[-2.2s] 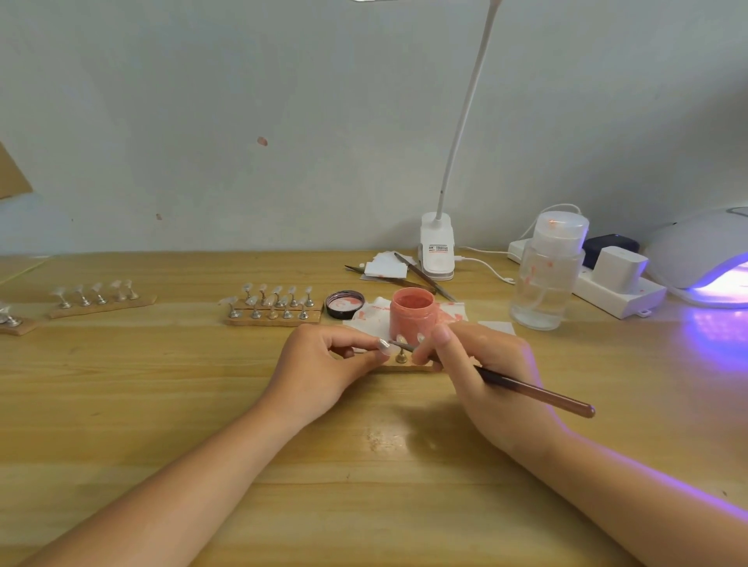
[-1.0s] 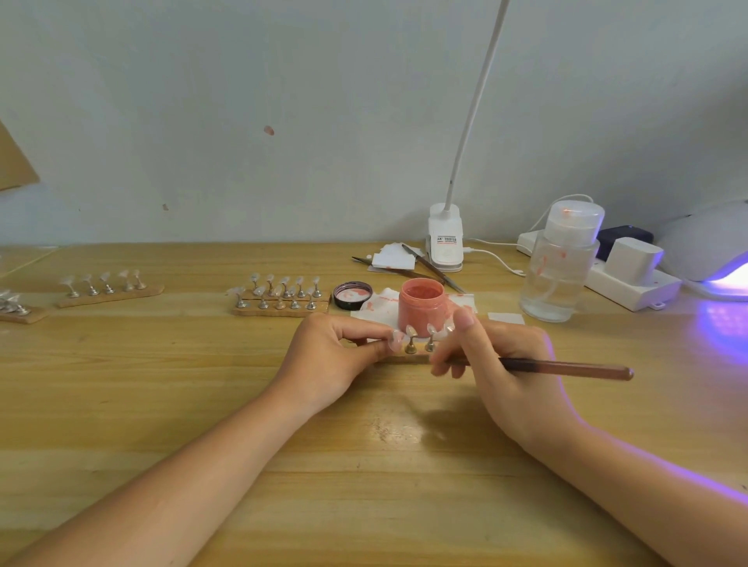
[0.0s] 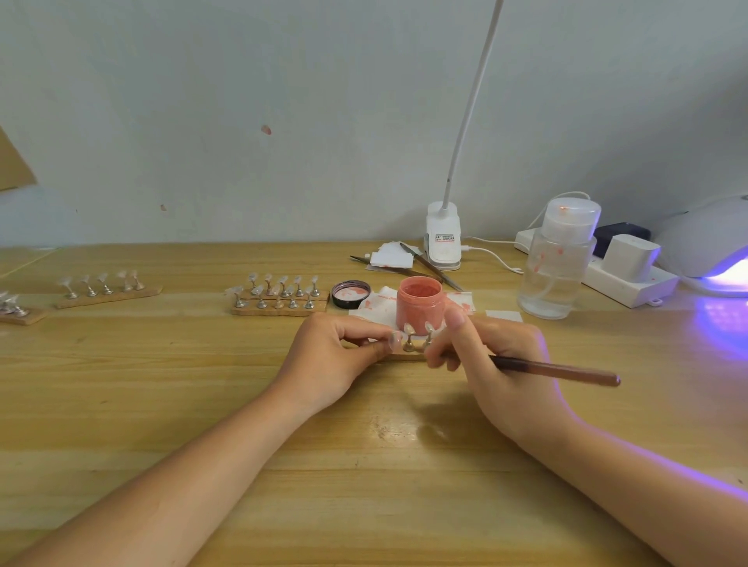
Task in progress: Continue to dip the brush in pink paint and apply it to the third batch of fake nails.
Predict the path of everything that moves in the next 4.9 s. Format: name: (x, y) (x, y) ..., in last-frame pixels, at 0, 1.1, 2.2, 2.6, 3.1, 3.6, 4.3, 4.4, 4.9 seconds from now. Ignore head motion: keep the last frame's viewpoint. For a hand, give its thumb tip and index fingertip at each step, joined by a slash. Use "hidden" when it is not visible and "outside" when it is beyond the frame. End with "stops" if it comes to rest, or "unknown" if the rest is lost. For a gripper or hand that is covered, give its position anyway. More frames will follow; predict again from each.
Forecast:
brown-handled nail brush: (510, 364) (490, 362) (499, 362) (493, 364) (500, 368) (496, 364) (495, 360) (506, 360) (503, 360)
right hand: (437, 310)/(427, 361) (419, 314)/(416, 354) (424, 318)/(420, 368) (419, 323)/(421, 329) (440, 319)/(424, 364) (434, 312)/(421, 360) (438, 307)/(424, 353) (448, 309)/(430, 364) (443, 307)/(426, 362)

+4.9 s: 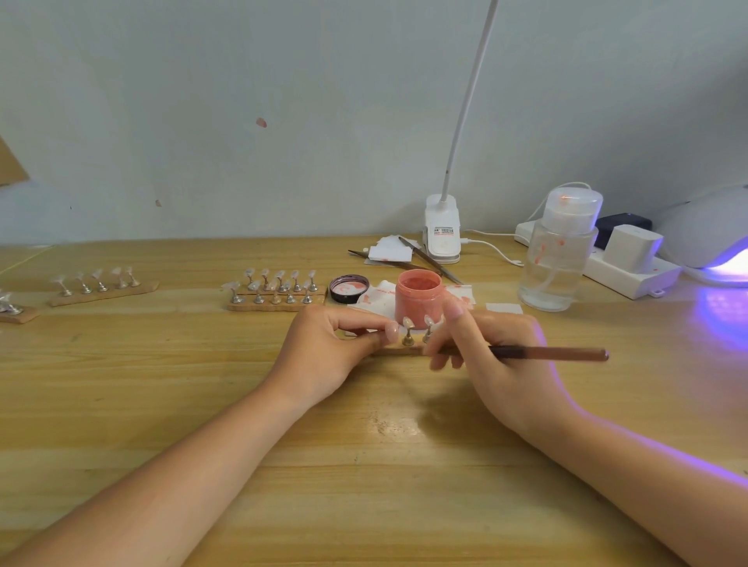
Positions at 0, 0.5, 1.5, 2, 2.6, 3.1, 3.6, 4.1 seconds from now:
left hand: (398, 331)/(403, 327) (396, 330)/(401, 329) (397, 331)/(390, 327) stops
right hand: (442, 299)/(426, 355) (441, 301)/(425, 356) (441, 304)/(419, 343) (433, 308)/(412, 344) (432, 307)/(414, 347) (433, 299)/(416, 341) (447, 296)/(425, 349) (439, 294)/(424, 345)

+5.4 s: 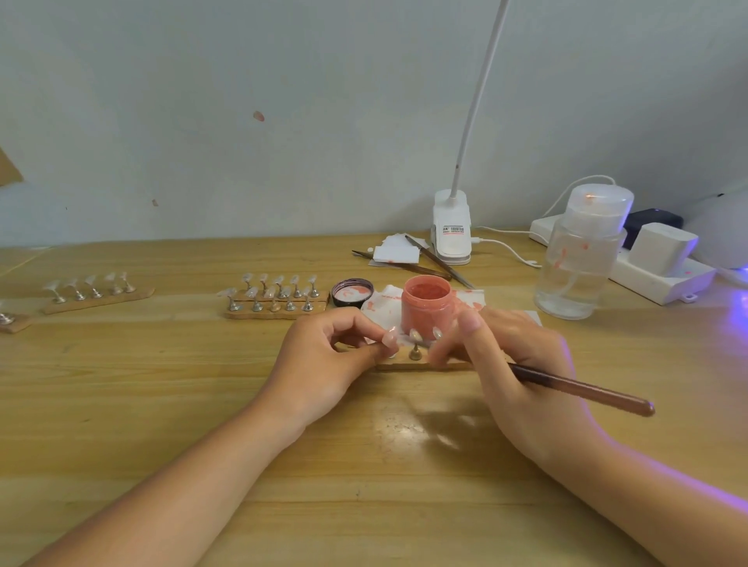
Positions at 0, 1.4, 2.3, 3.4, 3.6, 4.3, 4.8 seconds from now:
left hand: (404, 346)/(397, 346) (404, 347)/(398, 346) (409, 334)/(411, 335) (402, 337)/(407, 333) (403, 339)/(409, 333) (402, 343)/(410, 338) (403, 345)/(413, 339)
right hand: (461, 314)/(431, 364) (445, 326)/(424, 371) (476, 308)/(440, 357) (463, 313)/(432, 360) (466, 313)/(435, 367) (460, 320)/(433, 376) (452, 320)/(432, 372)

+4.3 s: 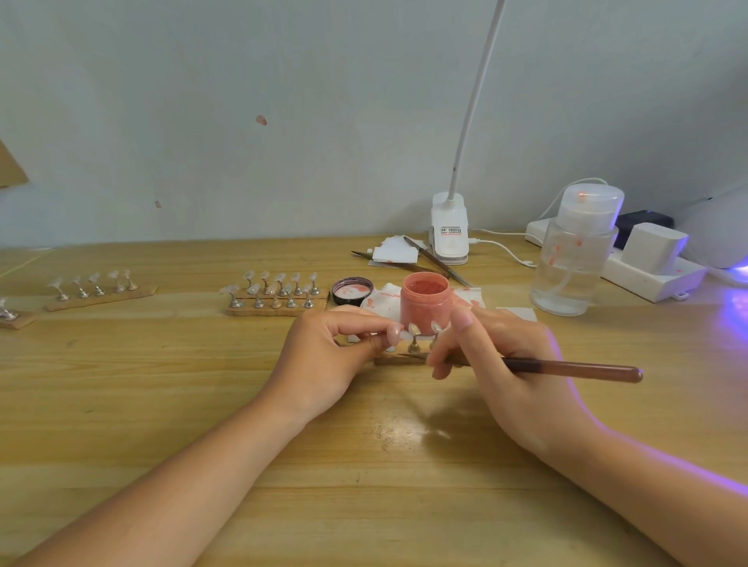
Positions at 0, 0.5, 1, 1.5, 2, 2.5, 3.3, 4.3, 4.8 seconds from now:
brown-handled nail brush: (518, 365) (514, 366) (511, 362) (514, 368) (536, 345) (534, 344) (532, 343) (533, 341) (544, 335)
fake nail on metal stand: (394, 334) (396, 336) (394, 331) (393, 331) (386, 331) (390, 337) (382, 345) stops
left hand: (401, 336)/(409, 330) (402, 338)/(412, 331) (399, 332)/(408, 326) (399, 332)/(407, 327) (399, 336)/(397, 337) (405, 345)/(403, 323) (403, 362)/(410, 328) (416, 348)/(408, 344) (413, 336)/(414, 337)
right hand: (457, 307)/(431, 364) (450, 308)/(430, 360) (448, 304)/(423, 343) (449, 311)/(427, 366) (482, 286)/(448, 329) (480, 286)/(443, 329) (479, 287)/(445, 334) (478, 285)/(448, 334) (487, 275)/(455, 317)

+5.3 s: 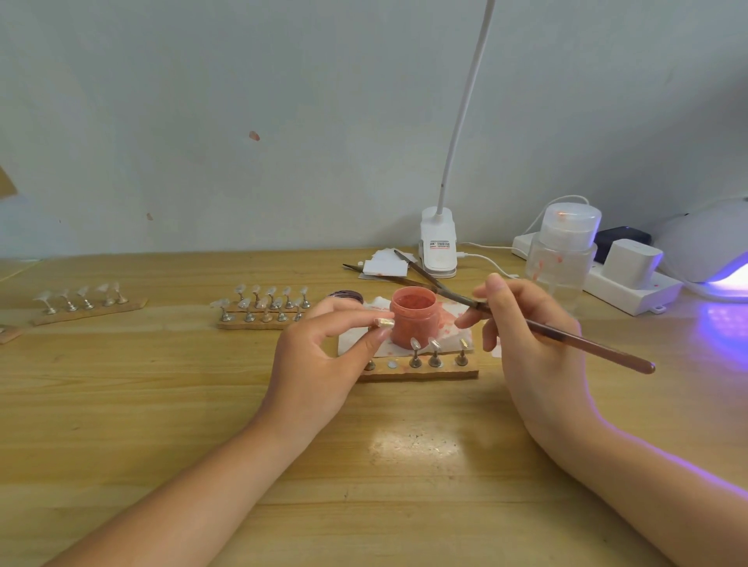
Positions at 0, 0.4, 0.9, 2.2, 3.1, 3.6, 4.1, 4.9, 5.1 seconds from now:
brown-handled nail brush: (540, 329) (497, 240) (443, 254) (521, 353) (508, 393) (504, 390) (509, 385) (506, 388) (523, 391)
left hand: (388, 331)/(398, 316) (384, 330)/(387, 328) (393, 330)/(391, 321) (389, 336)/(395, 329) (393, 336)/(396, 331) (393, 338)/(401, 330) stops
right hand: (489, 277)/(469, 300) (439, 217)/(471, 254) (392, 258)/(432, 277) (466, 302)/(439, 305) (466, 319)/(418, 357) (467, 317)/(420, 355) (464, 320)/(425, 350) (469, 318)/(423, 350) (478, 316)/(429, 355)

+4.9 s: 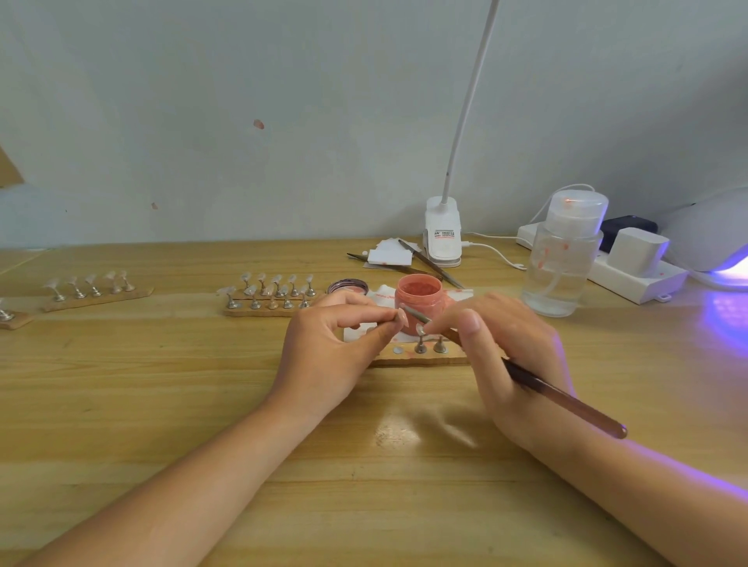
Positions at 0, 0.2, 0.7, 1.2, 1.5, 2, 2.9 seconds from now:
brown-handled nail brush: (512, 369) (529, 372) (538, 374) (529, 369) (536, 370) (529, 366) (521, 371)
right hand: (476, 300)/(430, 334) (485, 298)/(435, 338) (488, 298)/(441, 346) (492, 296)/(436, 344) (486, 298)/(441, 354) (480, 302)/(439, 340) (476, 302)/(433, 342)

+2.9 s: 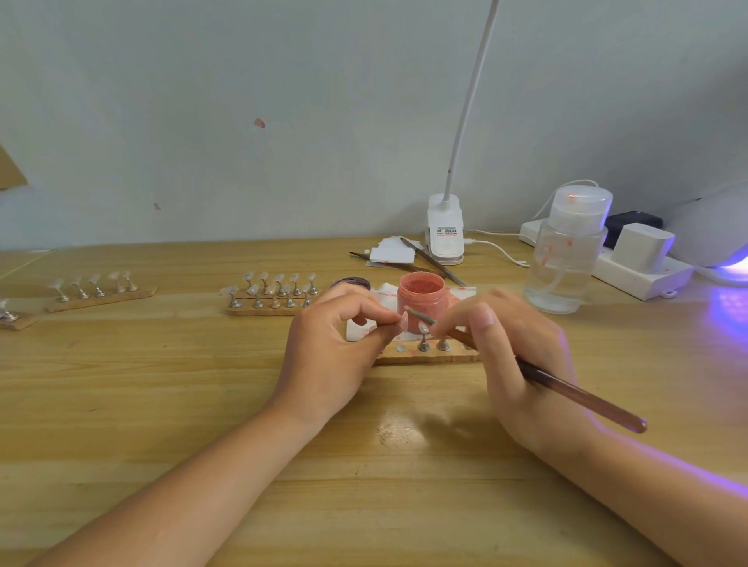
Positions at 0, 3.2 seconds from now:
right hand: (479, 299)/(436, 339) (449, 306)/(422, 350)

